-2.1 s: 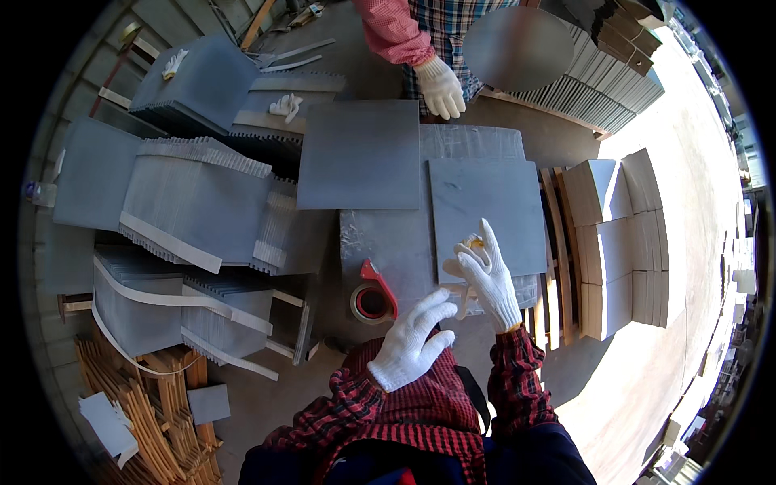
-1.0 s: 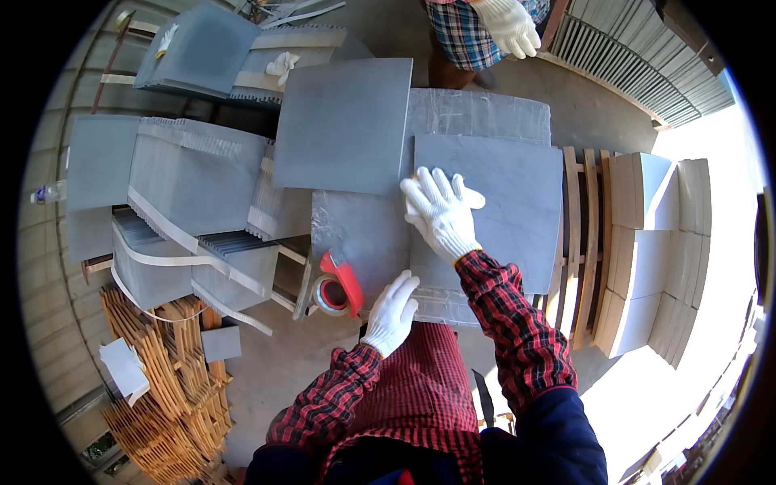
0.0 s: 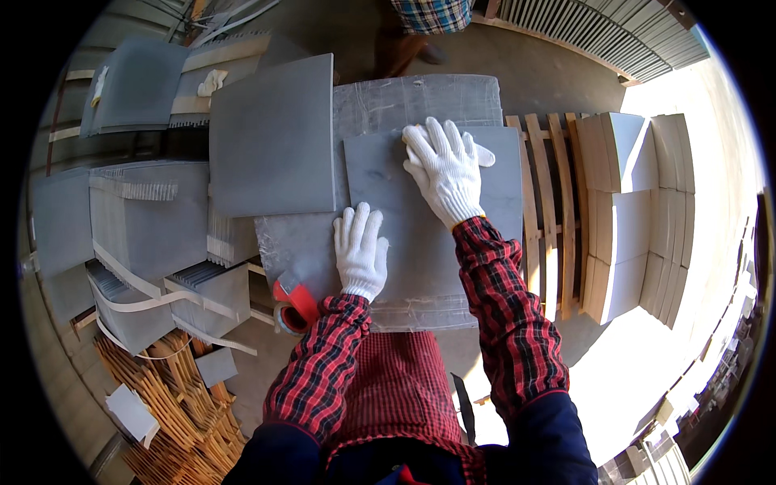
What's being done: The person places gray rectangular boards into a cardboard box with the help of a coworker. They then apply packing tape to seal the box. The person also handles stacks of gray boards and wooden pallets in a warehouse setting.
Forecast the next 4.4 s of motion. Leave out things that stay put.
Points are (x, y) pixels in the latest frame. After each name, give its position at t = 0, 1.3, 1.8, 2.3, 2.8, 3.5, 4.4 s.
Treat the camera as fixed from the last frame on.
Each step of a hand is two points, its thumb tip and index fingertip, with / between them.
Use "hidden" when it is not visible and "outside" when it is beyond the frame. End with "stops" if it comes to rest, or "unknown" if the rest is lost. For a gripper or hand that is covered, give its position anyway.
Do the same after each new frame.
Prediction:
loose white work glove with yellow cuff: (439, 155) (460, 282) (405, 297) (409, 299) (267, 350) (194, 354) (195, 360)
left hand: (383, 240)/(376, 213) (384, 240)/(380, 215) (385, 252)/(385, 227) (314, 369)/(311, 352) (250, 401)/(244, 390) (215, 385)/(218, 374) (93, 341)/(86, 342)
right hand: (413, 164)/(412, 132) (441, 286)/(459, 259) (388, 315)/(373, 297) (397, 302)/(394, 281) (254, 351)/(253, 328) (181, 354)/(183, 338) (185, 358)/(190, 342)

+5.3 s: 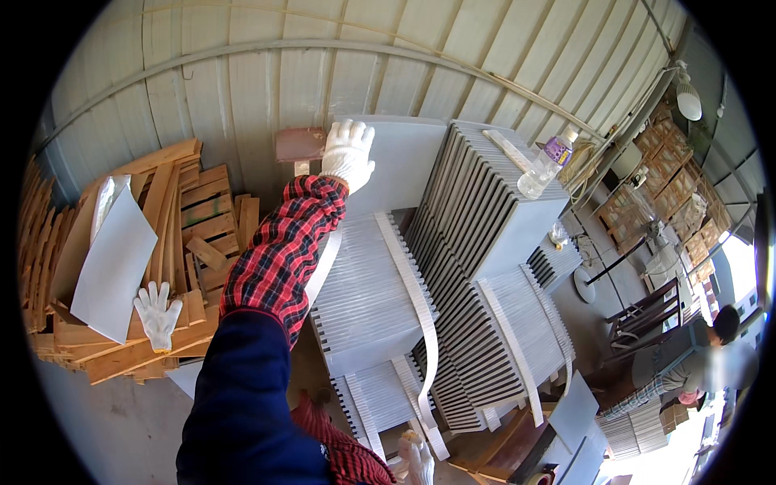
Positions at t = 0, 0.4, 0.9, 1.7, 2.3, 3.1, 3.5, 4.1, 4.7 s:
loose white work glove with yellow cuff: (407, 452) (400, 445) (397, 445) (416, 448) (413, 451) (463, 185) (465, 188) (472, 217) (384, 299)
gray square board: (388, 166) (389, 162) (386, 161) (393, 162) (402, 175) (411, 187) (412, 200) (388, 242) (332, 345)
left hand: (371, 161)/(369, 129) (376, 149)/(373, 119) (372, 142)/(366, 120) (380, 140)/(378, 126) (389, 153)/(383, 149) (396, 175)/(388, 169) (373, 200)/(369, 183) (340, 208)/(342, 211) (294, 289)/(297, 302)
right hand: (412, 443)/(412, 435) (408, 439)/(408, 430) (403, 438)/(404, 430) (411, 436)/(420, 425) (424, 433)/(428, 425) (485, 167)/(472, 166) (484, 166)/(472, 164) (496, 187)/(485, 186) (396, 280)/(385, 285)

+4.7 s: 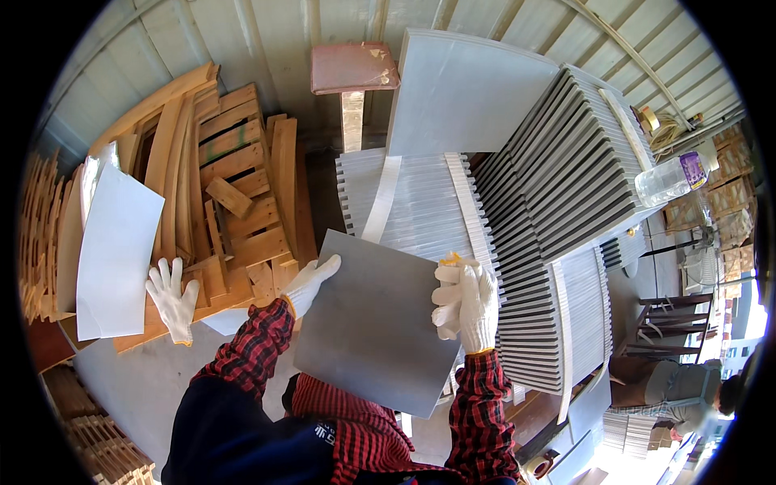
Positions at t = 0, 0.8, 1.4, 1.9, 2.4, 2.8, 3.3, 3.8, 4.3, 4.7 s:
loose white work glove with yellow cuff: (451, 292) (473, 352) (493, 292) (512, 274) (438, 302) (451, 261) (412, 324) (420, 354) (499, 259) (437, 207)
gray square board: (378, 323) (394, 364) (426, 325) (421, 311) (418, 310) stops
left hand: (336, 257)/(338, 264) (357, 303)/(358, 300) (390, 276)/(377, 272) (378, 260)/(370, 257) (346, 288)/(344, 269) (317, 349)/(343, 348) (308, 339)/(349, 336) (309, 339)/(345, 333) (348, 341)/(358, 341) (358, 321)/(362, 324)
right hand: (470, 273)/(454, 271) (496, 331)/(480, 330) (513, 263)/(496, 267) (541, 259)/(534, 251) (420, 313)/(433, 282) (424, 264)/(450, 233) (406, 355)/(392, 322) (407, 365)/(409, 343) (504, 250)/(515, 236) (492, 286)/(516, 281)

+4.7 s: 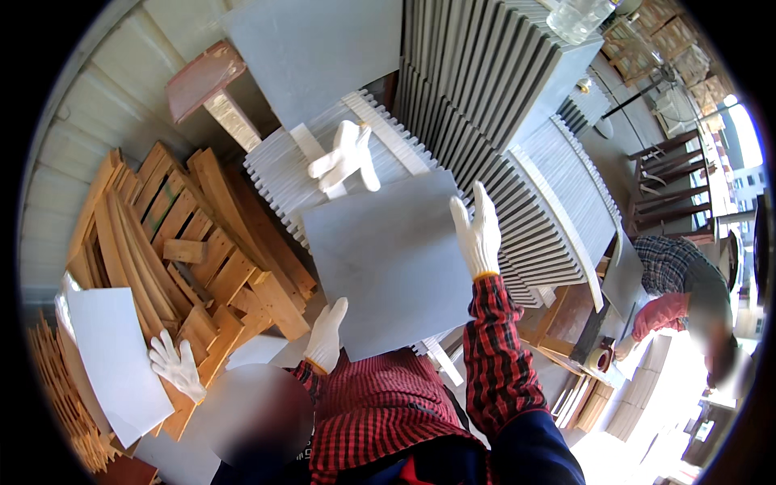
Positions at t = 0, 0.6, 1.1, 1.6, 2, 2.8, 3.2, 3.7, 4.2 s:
gray square board: (390, 264) (407, 299) (495, 464) (549, 469) (588, 442) (625, 444) (635, 404) (638, 354) (626, 342)
left hand: (340, 299)/(350, 299) (310, 323)/(321, 308) (496, 421)/(516, 425) (574, 432)/(590, 434) (607, 415)/(621, 409) (601, 373)/(607, 362) (595, 372)/(599, 364) (599, 375)/(602, 365) (604, 378)/(603, 369)
right hand: (453, 201)/(479, 184) (498, 334)/(482, 326) outside outside (595, 483)/(592, 464) (615, 466)/(614, 462) (627, 430)/(627, 429) (633, 378)/(634, 378) (620, 371)/(618, 368)

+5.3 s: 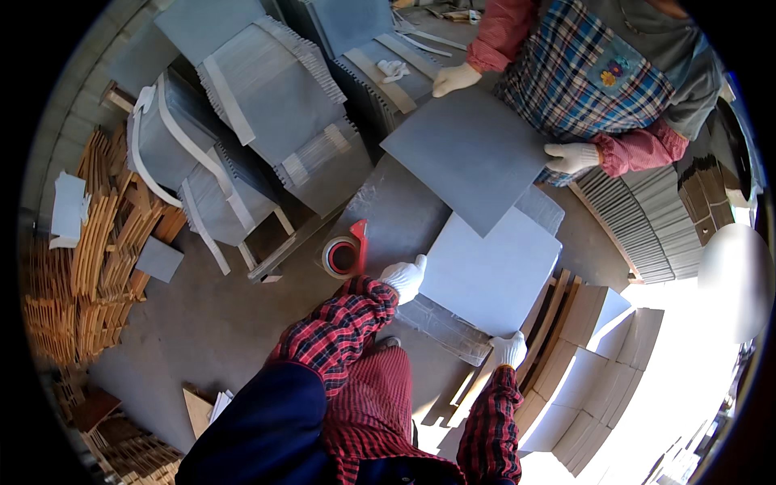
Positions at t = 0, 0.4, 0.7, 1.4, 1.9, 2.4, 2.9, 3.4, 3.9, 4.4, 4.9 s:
loose white work glove with yellow cuff: (145, 99) (145, 99) (145, 99) (145, 99) (145, 99) (145, 99) (145, 99) (153, 100) (150, 28) (153, 82) (165, 63)
left hand: (411, 285)/(413, 261) (401, 361)/(408, 330) (295, 365)/(291, 347) (180, 326)/(185, 312) (154, 286)/(161, 277) (104, 188)/(105, 182) (110, 92)/(109, 81) (124, 68)/(125, 57) stops
right hand: (494, 339)/(508, 338) (499, 339)/(511, 329) (426, 363)/(434, 357) (309, 332)/(308, 322) (278, 274)/(281, 274) (171, 172)/(178, 165) (145, 122)/(157, 107) (154, 100)/(155, 94) (151, 28)/(154, 21) (154, 85)/(156, 75) (162, 63)/(170, 54)

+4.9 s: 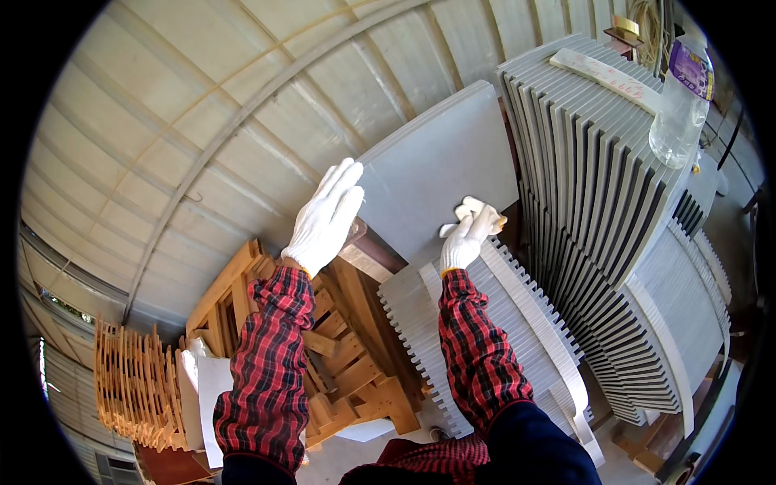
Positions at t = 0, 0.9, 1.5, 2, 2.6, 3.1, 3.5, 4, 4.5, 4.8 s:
loose white work glove with yellow cuff: (477, 218) (440, 239) (431, 319) (437, 324) stops
gray square board: (438, 171) (438, 171) (438, 171) (438, 171) (440, 206) (488, 228) (499, 265) (498, 389) outside outside
right hand: (459, 210)/(477, 194) (420, 238)/(445, 223) (427, 333)/(419, 326) (416, 166)/(403, 133) (443, 177)/(426, 154) (504, 215)/(490, 212) (521, 281)/(509, 276) (538, 482)/(536, 461) outside outside

